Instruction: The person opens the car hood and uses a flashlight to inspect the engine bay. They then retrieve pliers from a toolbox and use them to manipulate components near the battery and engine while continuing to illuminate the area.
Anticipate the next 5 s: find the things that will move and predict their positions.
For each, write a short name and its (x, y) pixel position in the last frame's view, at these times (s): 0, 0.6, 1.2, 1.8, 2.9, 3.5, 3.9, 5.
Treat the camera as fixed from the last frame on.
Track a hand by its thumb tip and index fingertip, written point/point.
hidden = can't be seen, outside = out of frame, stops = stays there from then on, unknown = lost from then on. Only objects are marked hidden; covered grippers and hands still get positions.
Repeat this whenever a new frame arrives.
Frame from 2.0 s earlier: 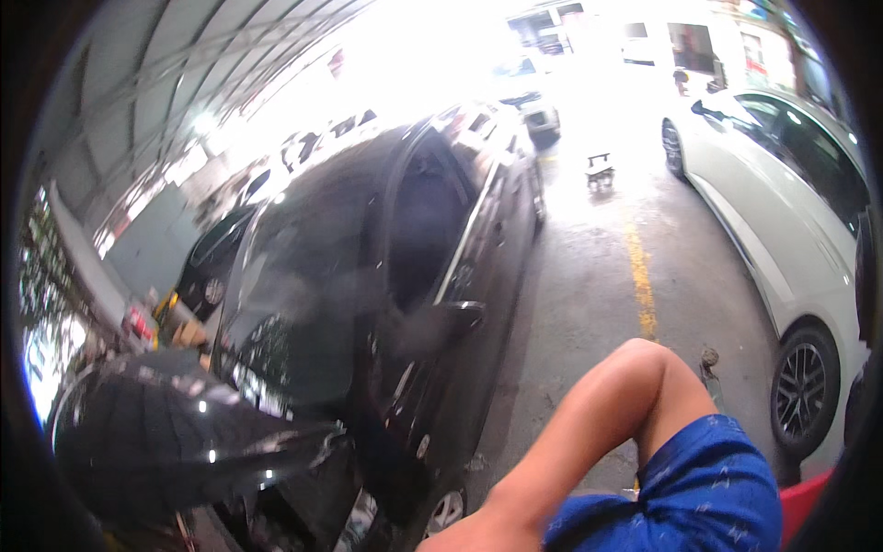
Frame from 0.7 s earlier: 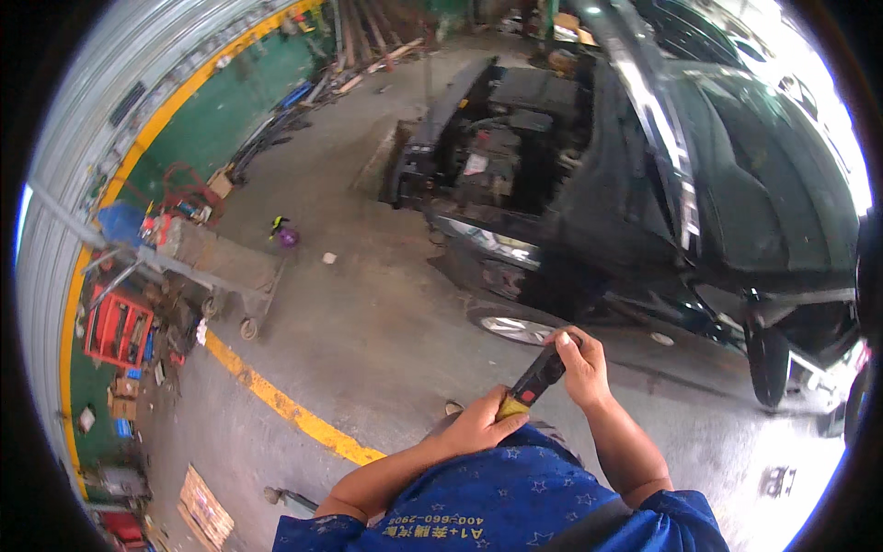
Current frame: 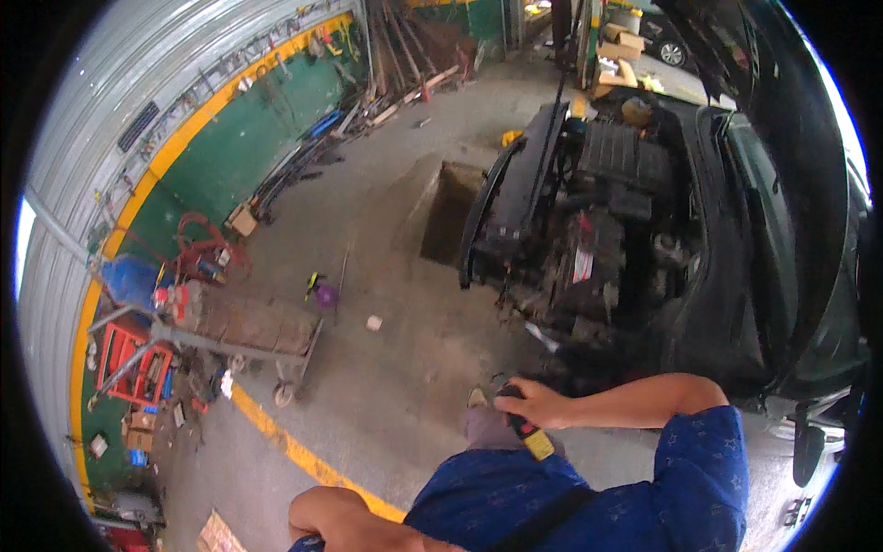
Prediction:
black and yellow flashlight: (524, 421) (445, 220) (407, 150) (523, 161) (593, 226) (591, 219) (591, 264) (563, 224)
left hand: outside (387, 182)/(398, 174) (421, 121)/(427, 129) (490, 107)/(504, 108) (430, 186)/(432, 188) (436, 20)/(453, 22) (431, 12)/(442, 2) (528, 149)/(535, 137)
right hand: (493, 398)/(495, 399) (431, 203)/(442, 199) (395, 163)/(407, 163) (511, 164)/(524, 157) (580, 217)/(590, 228) (591, 214)/(603, 215) (577, 255)/(595, 267) (550, 213)/(569, 225)

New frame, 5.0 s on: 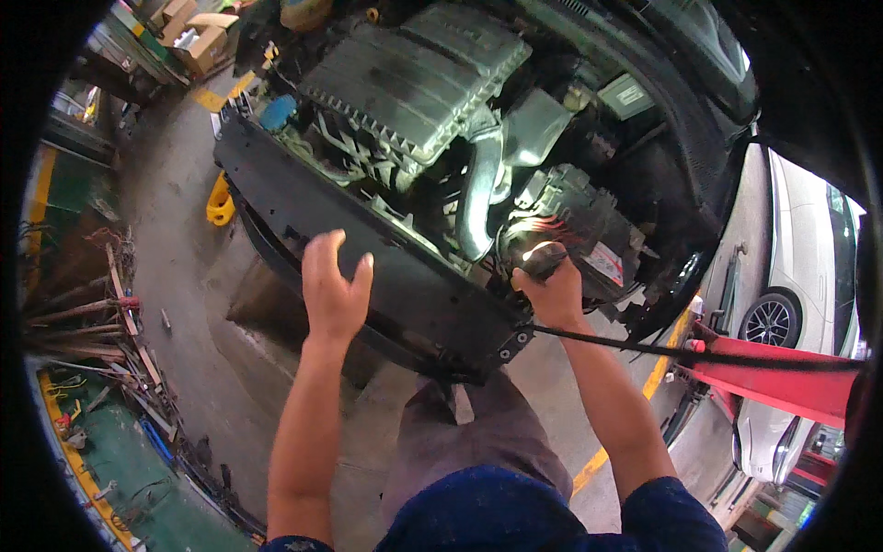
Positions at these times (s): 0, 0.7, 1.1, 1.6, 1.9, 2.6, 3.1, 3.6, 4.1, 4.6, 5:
black and yellow flashlight: (544, 262) (531, 289) (565, 309) (558, 310) (557, 302) (552, 275) (569, 261) (582, 290) (576, 294) (580, 425) (442, 348)
left hand: (364, 259)/(342, 233) (360, 214)/(355, 192) (356, 217)/(351, 195) (349, 219)/(348, 195) (348, 220)/(347, 194) (354, 221)/(346, 198) (392, 213)/(396, 196) (448, 212)/(440, 193) (472, 224)/(477, 231) (420, 256)/(417, 236) (421, 386)/(444, 335)
right hand: (515, 273)/(539, 249) (507, 298)/(511, 285) (543, 316)/(561, 283) (538, 317)/(561, 292) (538, 309)/(563, 279) (529, 289)/(557, 252) (537, 278)/(570, 238) (545, 301)/(584, 267) (544, 307)/(576, 269) (566, 422)/(584, 413) (419, 357)/(435, 322)

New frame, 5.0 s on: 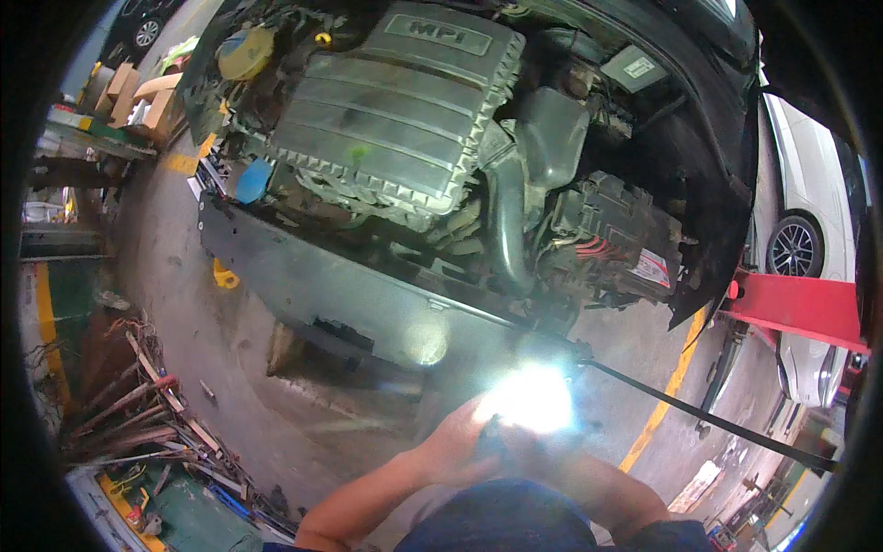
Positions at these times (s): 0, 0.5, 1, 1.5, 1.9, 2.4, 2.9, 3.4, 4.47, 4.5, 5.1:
black and yellow flashlight: (519, 414) (349, 247) (371, 241) (370, 236) (373, 237) (369, 237) (367, 235) (362, 242) (366, 233) (367, 233) (370, 239)
rubber radiator hose: (457, 221) (457, 221) (465, 249) (465, 254) (463, 252) (461, 249) (456, 244) (446, 249) (436, 240) (438, 240) hidden
left hand: (505, 451)/(518, 399) (360, 279)/(342, 271) (368, 260)/(348, 234) (369, 258)/(345, 229) (371, 260)/(346, 229) (367, 260)/(346, 232) (363, 261)/(347, 235) (364, 266)/(340, 238) (365, 259)/(347, 231) (365, 259)/(348, 232) (368, 261)/(351, 242)
right hand: (499, 430)/(506, 391) (456, 258)/(465, 256) (479, 265)/(486, 247) (485, 261)/(490, 256) (469, 256)/(474, 253) (471, 212)/(474, 215) (465, 221)/(474, 228) (464, 237)/(470, 238) (426, 227)/(433, 221) (430, 227)/(437, 220) (452, 220)/(456, 215)

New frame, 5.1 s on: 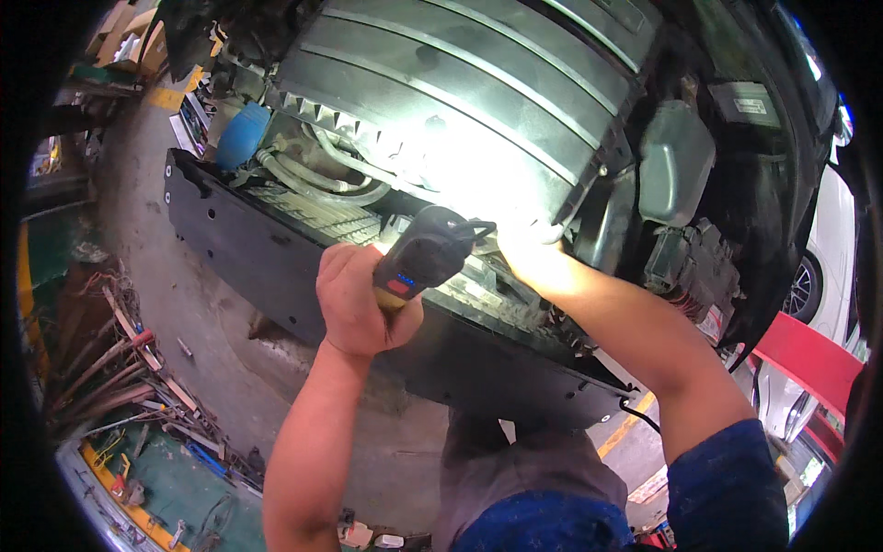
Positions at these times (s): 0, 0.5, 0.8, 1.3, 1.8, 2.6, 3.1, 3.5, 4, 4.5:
black and yellow flashlight: (419, 257) (420, 264) (404, 272) (402, 280) (412, 273) (426, 257) (422, 249) (424, 248) (415, 248) (403, 237)
rubber radiator hose: hidden hidden hidden hidden hidden hidden (494, 233) (495, 238) (479, 239) (478, 264)
left hand: (412, 287)/(391, 262) (400, 288)/(383, 264) (404, 294)/(380, 253) (406, 299)/(378, 259) (407, 293)/(383, 258) (419, 289)/(390, 248) (412, 285)/(386, 246) (411, 284)/(385, 246) (408, 285)/(383, 249) (407, 276)/(380, 238)
right hand: (498, 213)/(499, 204) (454, 177)/(424, 167) (447, 145)/(405, 138) (394, 169)/(381, 156) (397, 167)/(387, 155) (459, 219)/(463, 193) (499, 244)/(512, 210) (501, 254)/(513, 218) (486, 254)/(495, 231) (509, 268)/(504, 250)

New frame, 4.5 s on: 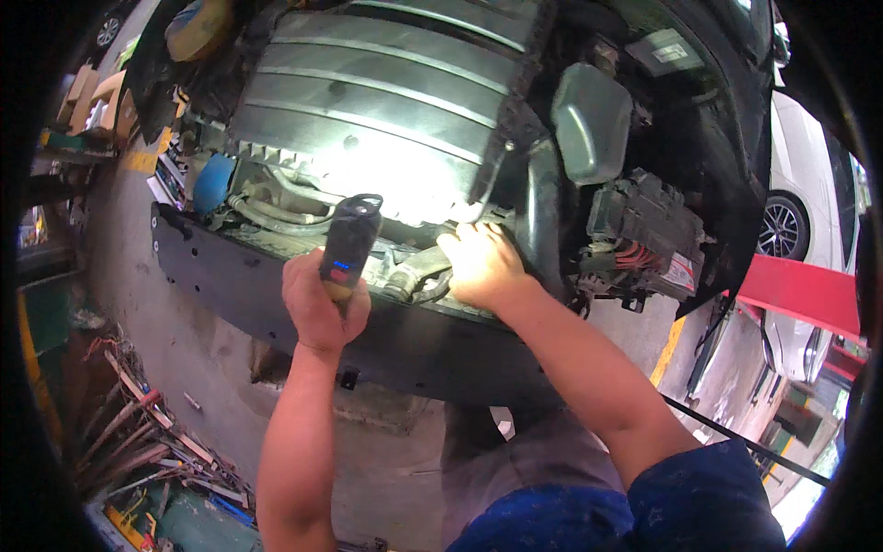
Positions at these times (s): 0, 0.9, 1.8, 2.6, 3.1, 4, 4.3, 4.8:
black and yellow flashlight: (348, 246) (326, 249) (349, 257) (286, 291) (437, 380) (581, 408) (596, 394) (593, 389)
rubber radiator hose: (428, 262) (420, 265) (387, 281) (469, 232) stops
left hand: (359, 280)/(326, 248) (342, 287)/(320, 262) (355, 290)/(323, 259) (321, 309)/(294, 277) (417, 362)/(390, 345) (427, 338)/(446, 287) (427, 338)/(437, 291) (425, 344)/(432, 294)
right hand: (457, 260)/(450, 245) (430, 289)/(418, 262) (411, 298)/(396, 294) (447, 315)/(455, 287) (503, 408)/(514, 349) (567, 424)/(557, 411) (575, 408)/(567, 397) (580, 407)/(566, 394)

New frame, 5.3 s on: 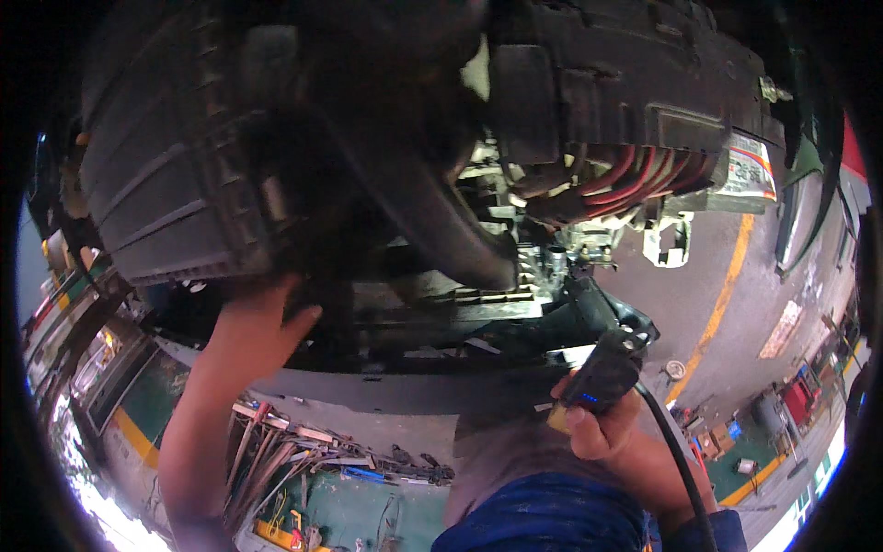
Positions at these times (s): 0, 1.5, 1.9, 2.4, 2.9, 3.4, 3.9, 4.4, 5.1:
black and yellow flashlight: (599, 378) (581, 373) (577, 360) (569, 361) (552, 374) (314, 437) (257, 323) (263, 349) (255, 358)
rubber radiator hose: (335, 233) (335, 233) (335, 233) (335, 233) (335, 233) (335, 233) (335, 233) (362, 204) hidden
left hand: (313, 324)/(291, 274) (397, 315)/(369, 295) (324, 282)/(293, 260) (368, 308)/(345, 281) (367, 316)/(350, 278) (394, 512)/(369, 411) (243, 334)/(220, 308) (245, 347)/(226, 320) (235, 348)/(222, 327)
right hand: (571, 414)/(566, 388) (564, 393)/(568, 376) (550, 396)/(563, 386) (545, 397)/(560, 387) (535, 407)/(548, 381) (329, 458)/(327, 429) (367, 303)/(399, 296) (345, 309)/(321, 294) (307, 339)/(300, 328)

